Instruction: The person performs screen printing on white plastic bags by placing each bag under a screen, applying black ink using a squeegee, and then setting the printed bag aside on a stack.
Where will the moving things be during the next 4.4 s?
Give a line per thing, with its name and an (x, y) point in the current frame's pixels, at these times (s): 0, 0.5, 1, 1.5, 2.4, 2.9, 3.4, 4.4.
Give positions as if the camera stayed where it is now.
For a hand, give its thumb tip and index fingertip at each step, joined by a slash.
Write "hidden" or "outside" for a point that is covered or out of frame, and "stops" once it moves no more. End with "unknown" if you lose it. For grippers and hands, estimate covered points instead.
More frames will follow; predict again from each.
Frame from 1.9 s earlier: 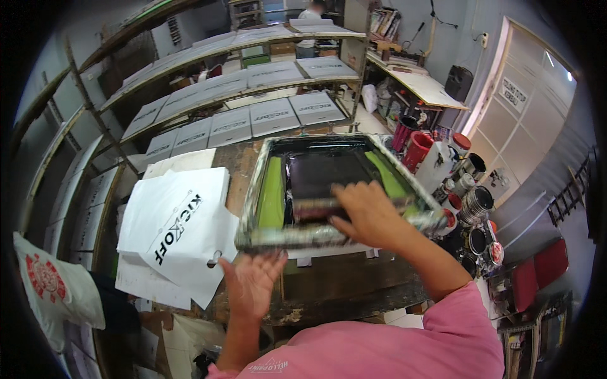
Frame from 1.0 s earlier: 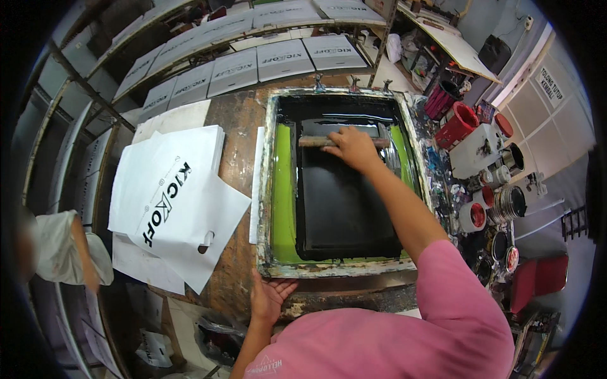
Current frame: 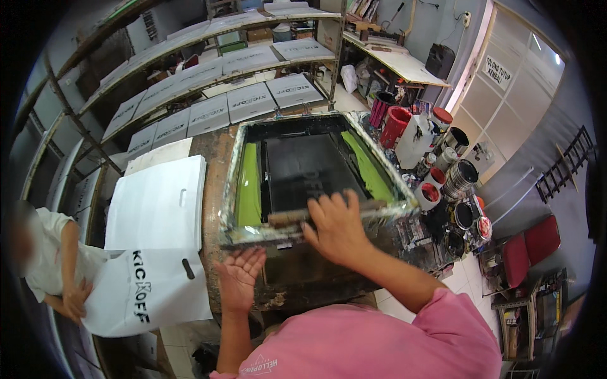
paint-stained screen printing frame: (311, 175) (293, 127) (291, 107) (290, 119) (308, 187) (308, 191) (311, 186) (310, 110)
wooden squeegee: (325, 212) (305, 99) (305, 82) (303, 94) (322, 238) (304, 160) (328, 222) (323, 83)
white plastic bag: hidden (291, 181) (298, 167) (218, 225) (177, 217) stops
white plastic bag: hidden hidden (312, 219) (312, 219) hidden hidden hidden (303, 198)
left hand: (210, 261)/(241, 248) (283, 249)/(250, 232) (257, 195)/(246, 182) (149, 245)/(138, 227) (233, 271)/(257, 274) (235, 274)/(253, 281) (237, 270)/(258, 266) (280, 246)/(249, 227)
right hand: (305, 225)/(315, 211) (287, 102)/(309, 99) (290, 80)/(310, 82) (290, 93)/(310, 91) (312, 253)/(309, 235) (290, 169)/(295, 159) (308, 229)/(315, 218) (290, 85)/(312, 85)

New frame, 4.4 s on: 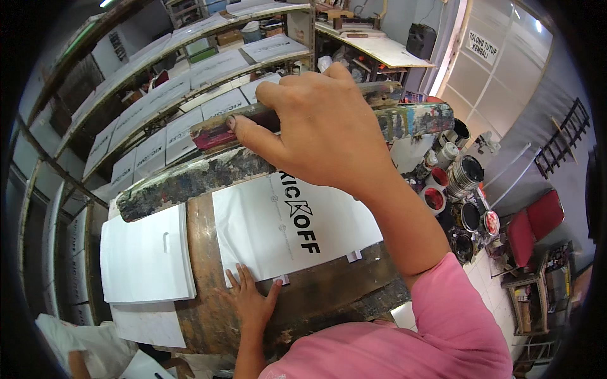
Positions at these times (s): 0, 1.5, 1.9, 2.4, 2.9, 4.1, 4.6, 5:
paint-stained screen printing frame: (280, 152) (294, 211) (295, 208) (294, 212) (293, 210) (245, 147) (259, 161) (272, 164)
wooden squeegee: (292, 109) (327, 247) (287, 160) (299, 202) (320, 257) (255, 106) (269, 122) (282, 128)
white plastic bag: (294, 223) (165, 284) (165, 284) (165, 284) (165, 284) (165, 284) (165, 284) hidden
white plastic bag: hidden hidden hidden hidden hidden (291, 214) (225, 247) (168, 276)
left hand: (277, 281)/(241, 265) (211, 310)/(246, 287) (239, 309)/(267, 300) (238, 311)/(265, 301) (241, 302)/(265, 292) (260, 246)/(235, 233) (158, 288)/(139, 273) (125, 280)/(108, 273)
right hand: (244, 124)/(278, 111) (319, 256)/(307, 233) (280, 169)/(272, 159) (287, 215)/(285, 201) (308, 270)/(312, 254) (238, 115)/(264, 100) (240, 125)/(275, 114) (241, 143)/(273, 115)

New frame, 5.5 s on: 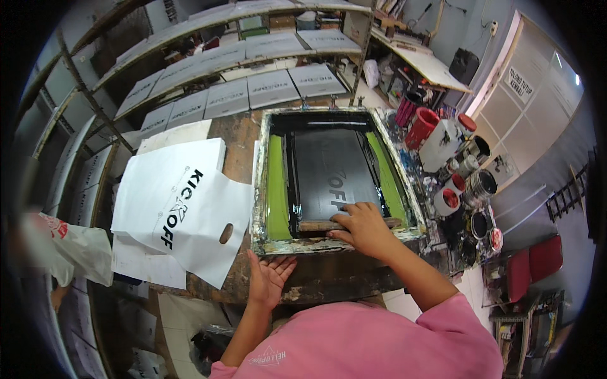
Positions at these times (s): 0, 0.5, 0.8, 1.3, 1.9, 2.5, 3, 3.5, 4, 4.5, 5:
paint-stained screen printing frame: (332, 178) (329, 184) (328, 184) (334, 177) (349, 139) (357, 99) (356, 109) (354, 118) (338, 176) (331, 182) (330, 184)
wooden squeegee: (349, 225) (334, 205) (325, 145) (348, 223) (374, 139) (367, 75) (368, 89) (365, 100) (355, 218) (328, 130) (337, 194)
white plastic bag: (336, 188) (336, 188) (336, 188) (336, 188) (336, 188) (345, 168) (280, 188) (184, 215) (187, 209) stops
left hand: (244, 251)/(276, 246) (250, 263)/(277, 267) (251, 264)/(277, 264) (254, 259)/(279, 255) (288, 235)/(264, 213) (292, 207)/(273, 193) (190, 216)/(179, 193) (126, 210)/(111, 198) (244, 248)/(276, 244) (255, 261)/(278, 262) (256, 259)/(277, 260)
right hand: (331, 236)/(335, 220) (322, 218)/(321, 199) (310, 154)/(317, 145) (328, 227)/(338, 218) (332, 139)/(352, 129) (330, 75)/(351, 75) (333, 88)/(355, 89) (328, 100)/(350, 87) (342, 226)/(337, 211) (316, 137)/(314, 128) (324, 204)/(325, 190)

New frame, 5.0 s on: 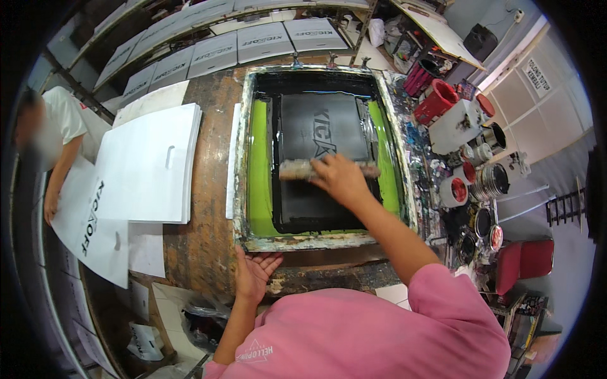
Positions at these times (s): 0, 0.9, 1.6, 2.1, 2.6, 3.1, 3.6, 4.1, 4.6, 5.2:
paint-stained screen printing frame: (322, 156) (345, 138) (351, 64) (330, 79) (327, 130) (319, 153) (317, 153) (323, 151) (337, 140) (309, 55)
wooden squeegee: (329, 170) (364, 154) (367, 29) (357, 40) (354, 136) (330, 217) (315, 104) (340, 211) (365, 116) (331, 22)
white plastic bag: (404, 193) (404, 193) (332, 156) (235, 180) (143, 200) (143, 200) (143, 200) (143, 200) hidden hidden
white plastic bag: hidden hidden hidden (314, 232) (314, 232) (314, 232) (314, 232) (314, 232) (314, 232) (311, 150)
left hand: (234, 245)/(260, 242) (250, 240)/(252, 204) (279, 182)/(257, 164) (152, 201)/(137, 183) (194, 236)/(202, 180) (228, 246)/(258, 245) (231, 252)/(260, 247) (233, 245)/(262, 236) (254, 216)/(239, 174) (267, 182)/(247, 162)
right hand: (314, 181)/(316, 164) (325, 165)/(348, 148) (329, 24)/(359, 26) (340, 37)/(367, 41) (325, 148)/(348, 77) (315, 230)/(316, 210) (298, 114)/(306, 104) (319, 217)/(329, 203) (323, 118)/(357, 105) (308, 4)/(363, 35)

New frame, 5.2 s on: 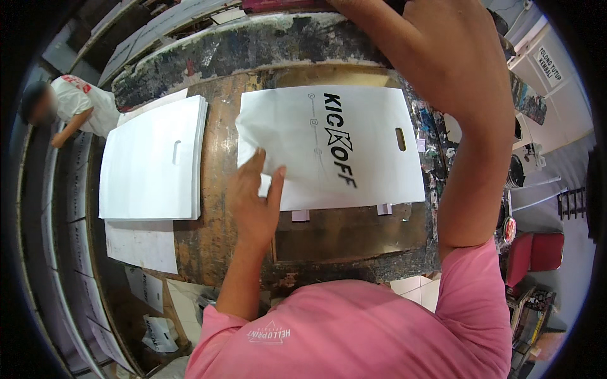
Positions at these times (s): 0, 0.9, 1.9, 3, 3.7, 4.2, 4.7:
paint-stained screen printing frame: (327, 40) (362, 92) (334, 144) (341, 157) (335, 88) (318, 63) (306, 88)
wooden squeegee: (351, 3) (400, 54) (326, 71) (349, 220) hidden hidden (345, 48)
white plastic bag: (330, 147) (162, 184) (126, 330) (126, 330) (126, 330) hidden hidden
white plastic bag: hidden (333, 160) (333, 160) (333, 160) (333, 160) (333, 141) (211, 193)
left hand: (280, 175)/(259, 154) (89, 206)/(79, 193) (245, 245)/(271, 238) (227, 240)/(265, 227) (304, 227)/(265, 194) (272, 159)/(255, 140) (129, 209)/(117, 193)
right hand: outside/(388, 19) (336, 50)/(374, 40) (314, 79)/(310, 69) (328, 227)/(339, 208) (334, 27)/(385, 52) (317, 9)/(371, 40) (343, 52)/(379, 46)

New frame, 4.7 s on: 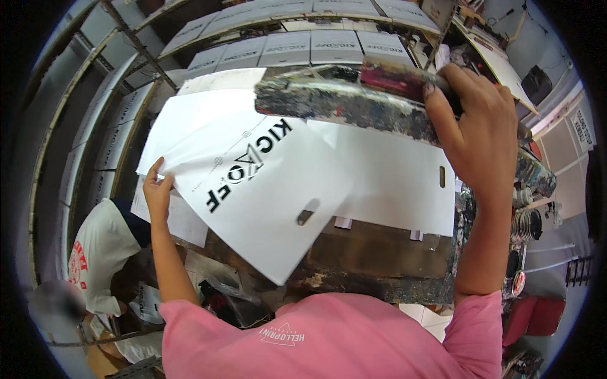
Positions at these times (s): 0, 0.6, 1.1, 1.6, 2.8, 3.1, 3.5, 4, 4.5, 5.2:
paint-stained screen printing frame: (398, 109) (387, 170) (385, 170) (379, 164) (434, 104) (432, 82) (434, 86) (432, 105) (392, 165) (380, 168)
wooden squeegee: (432, 87) (398, 192) (380, 212) (386, 116) (449, 74) (431, 55) (445, 52) (453, 77) (395, 212) (384, 138)
white plastic bag: (256, 185) (213, 165) (213, 165) (213, 165) (213, 165) (213, 165) (213, 165) hidden hidden hidden
white plastic bag: (384, 178) (384, 178) (384, 178) (384, 178) (384, 178) (391, 167) (368, 163) (210, 165) stops
left hand: (171, 176)/(162, 158) (251, 222)/(305, 194) (268, 234)/(304, 239) (272, 237)/(303, 238) (341, 231)/(312, 197) (351, 214)/(329, 182) (268, 176)/(258, 152) (136, 168)/(128, 151) (266, 228)/(304, 224) (274, 234)/(297, 237)
right hand: (433, 90)/(452, 92) (385, 206)/(400, 179) (364, 224)/(370, 204) (371, 119)/(381, 114) (441, 63)/(458, 84) (444, 41)/(460, 79) (436, 39)/(457, 59) (431, 67)/(451, 70) (390, 215)/(387, 198) (368, 144)/(377, 135)

